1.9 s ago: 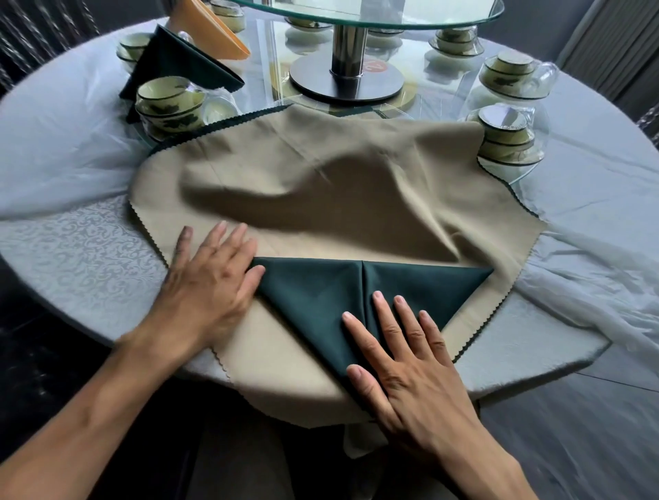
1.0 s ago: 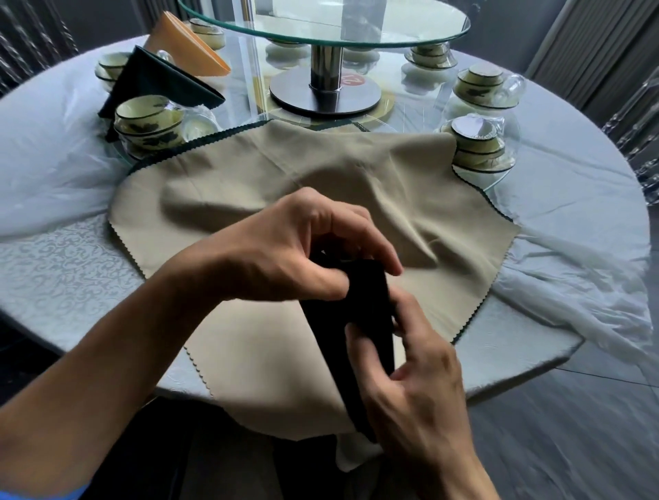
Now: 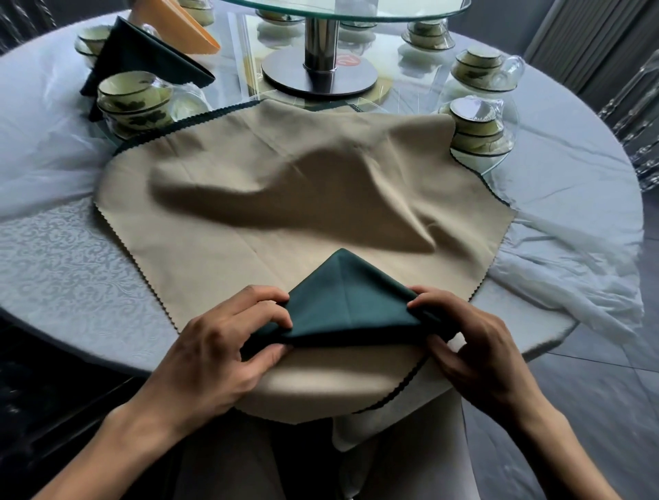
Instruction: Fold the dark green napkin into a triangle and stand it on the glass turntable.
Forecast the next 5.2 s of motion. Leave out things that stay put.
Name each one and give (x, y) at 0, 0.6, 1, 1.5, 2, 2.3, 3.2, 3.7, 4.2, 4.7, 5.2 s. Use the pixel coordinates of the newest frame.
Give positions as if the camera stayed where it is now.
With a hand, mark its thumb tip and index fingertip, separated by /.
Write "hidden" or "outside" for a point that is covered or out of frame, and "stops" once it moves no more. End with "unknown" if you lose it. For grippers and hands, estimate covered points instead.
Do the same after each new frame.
folded dark green napkin: (345, 307) (340, 311) (351, 312) (352, 314) (348, 328) (387, 300) (393, 302) (342, 294) (398, 133) (430, 55) outside
beige napkin: (304, 227) (304, 227) (304, 227) (304, 227) (304, 227) (304, 227) (304, 227) (304, 227) (304, 227) (310, 227) (327, 169)
stack of dark green napkins: (185, 123) (185, 123) (185, 123) (185, 123) (185, 123) (185, 123) (185, 123) (185, 123) (185, 123) (328, 103) (464, 114)
left hand: (289, 348)/(290, 333) (267, 354)/(268, 342) (327, 282)/(329, 248) (292, 317)/(295, 283) (315, 321)/(307, 312) (370, 331)/(358, 320) (305, 328)/(316, 286) (326, 294)/(328, 278) (318, 112)/(326, 106) (311, 95)/(289, 105) (274, 89)/(283, 84)
right hand: (428, 336)/(414, 310) (440, 350)/(416, 324) (376, 276)/(368, 247) (425, 309)/(424, 259) (410, 312)/(419, 287) (348, 325)/(353, 310) (330, 306)/(331, 274) (383, 303)/(386, 276) (403, 185)/(407, 199) (428, 169)/(422, 173) (520, 20)/outside

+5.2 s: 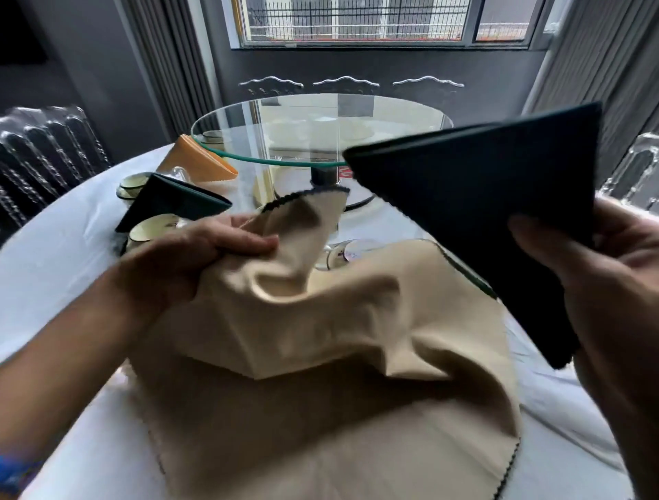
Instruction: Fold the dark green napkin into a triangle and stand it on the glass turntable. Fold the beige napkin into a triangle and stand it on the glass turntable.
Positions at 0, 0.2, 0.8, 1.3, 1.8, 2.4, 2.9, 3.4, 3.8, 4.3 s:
folded dark green napkin: (505, 196) (454, 148) (267, 277) (265, 287) (261, 261) (155, 227) stops
beige napkin: (329, 356) (293, 466) (279, 488) (279, 488) (279, 488) (279, 488) (279, 488) (279, 488) (279, 488) outside
stack of dark green napkins: (463, 270) (450, 364) (402, 412) (402, 412) (402, 412) (402, 412) (402, 412) (402, 412) (402, 412) (216, 406)
glass turntable: (345, 204) (345, 204) (345, 204) (345, 204) (345, 204) (322, 202) (319, 201) stops
left hand: (276, 268)/(284, 261) (244, 444)/(271, 394) (279, 363)/(266, 330) (258, 329)/(262, 326) (223, 303)/(223, 303) (230, 313)/(203, 302) (204, 306)/(197, 292) (292, 340)/(292, 306) (255, 338)/(264, 304) outside/(210, 435)
right hand: (501, 217)/(505, 201) (458, 183)/(453, 196) (271, 277)/(289, 285) (281, 310)/(296, 317) (290, 306)/(296, 314) (429, 290)/(436, 304) (378, 327)/(393, 331) (344, 356)/(341, 343) (346, 411)/(378, 395) (368, 465)/(405, 471)

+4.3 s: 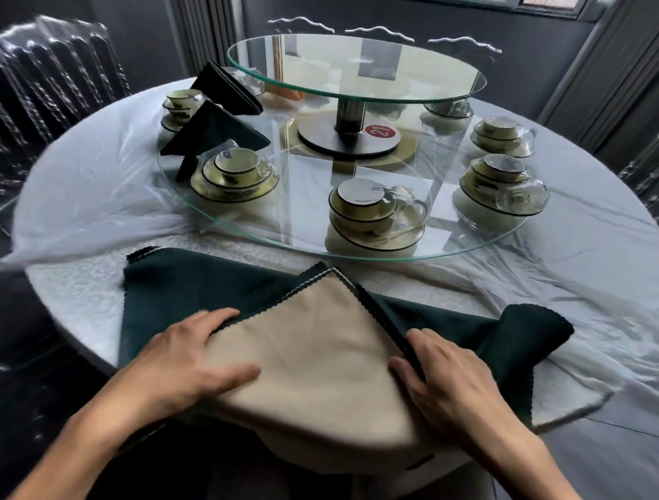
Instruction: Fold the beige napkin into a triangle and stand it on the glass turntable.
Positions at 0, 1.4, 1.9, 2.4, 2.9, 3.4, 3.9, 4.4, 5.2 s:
beige napkin: (319, 361) (343, 293) (336, 313) (344, 306) (326, 291) (330, 279) (330, 274) (339, 286) (336, 287)
stack of dark green napkins: (263, 294) (262, 198) stops
left hand: (257, 380)/(253, 319) (306, 393)/(297, 385) (312, 375)/(296, 390) (312, 369)/(310, 355) (297, 345)/(302, 310) (314, 348)/(322, 337) (291, 351)/(309, 328) (316, 372)/(327, 347) (338, 359)/(350, 313)
right hand: (387, 351)/(416, 358) (401, 421)/(390, 375) (459, 418)/(469, 428) (417, 342)/(417, 325) (353, 280)/(356, 251) (467, 286)/(475, 255) (559, 347)/(550, 316) (615, 350)/(599, 347) (399, 207)/(393, 197)

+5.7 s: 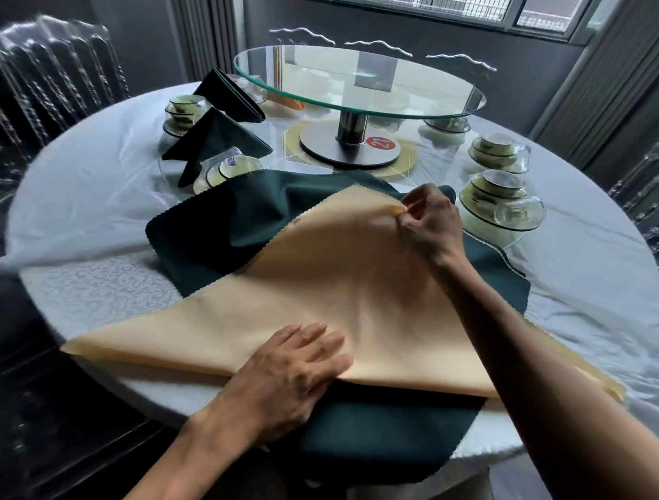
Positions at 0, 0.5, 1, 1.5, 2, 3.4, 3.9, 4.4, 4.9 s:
beige napkin: (340, 294) (340, 294) (345, 296) (353, 296) (357, 298) (349, 304) (370, 346) (375, 347) (360, 345)
left hand: (327, 381)/(344, 364) (333, 388)/(338, 346) (325, 367)/(320, 340) (329, 378)/(334, 337) (347, 377)/(354, 329) (84, 316)/(100, 296) (283, 242)/(285, 242) (270, 250)/(259, 233) (223, 337)/(218, 309)
right hand: (403, 211)/(401, 202) (403, 209)/(410, 193) (401, 208)/(403, 195) (358, 371)/(359, 347) (423, 369)/(430, 330) (310, 385)/(313, 373) (313, 436)/(314, 390) (318, 406)/(319, 376) (312, 421)/(310, 377)

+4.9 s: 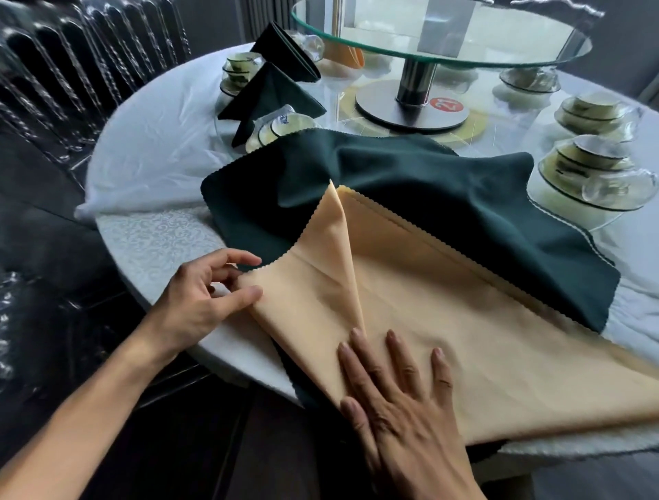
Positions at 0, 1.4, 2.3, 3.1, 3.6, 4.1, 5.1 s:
beige napkin: (407, 320) (414, 324) (408, 321) (381, 302) (363, 305) (350, 302) (351, 289)
left hand: (267, 294)/(264, 267) (286, 322)/(265, 271) (401, 427)/(355, 331) (368, 445)/(357, 338) (286, 409)/(362, 380) (305, 426)/(336, 395) (296, 397)/(342, 373)
right hand: (350, 388)/(350, 346) (352, 383)/(363, 341) (626, 441)/(573, 380) (403, 215)/(386, 193) (391, 236)/(365, 214) (388, 215)/(372, 197) (419, 253)/(430, 263)

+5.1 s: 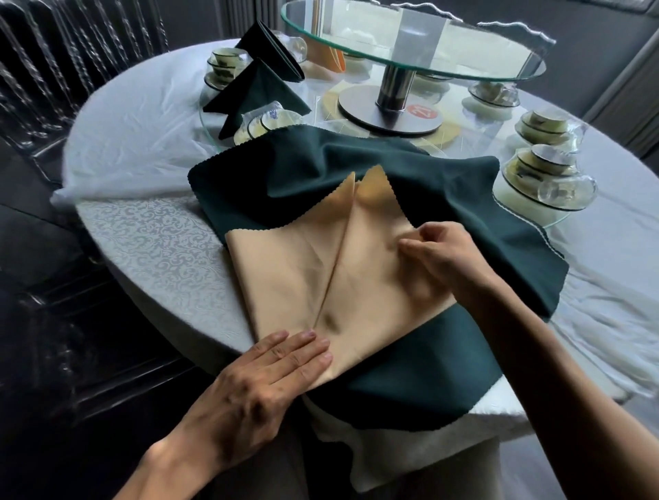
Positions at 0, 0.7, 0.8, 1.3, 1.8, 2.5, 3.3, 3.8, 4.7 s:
beige napkin: (340, 273) (405, 267) (408, 265) (408, 262) (411, 264) (408, 267) (404, 268) (406, 262) (404, 350)
left hand: (290, 372)/(332, 349) (368, 371)/(350, 345) (371, 369)/(354, 344) (368, 371)/(377, 346) (367, 373)/(381, 344) (328, 320)/(333, 292) (351, 374)/(358, 329) (360, 318)/(399, 313) (405, 273)/(411, 274)
right hand: (401, 242)/(410, 251) (439, 310)/(438, 291) (404, 348)/(403, 319) (387, 356)/(387, 321) (390, 377)/(385, 329) (374, 383)/(374, 329) (408, 363)/(398, 321) (445, 345)/(432, 306) (471, 301)/(483, 321)

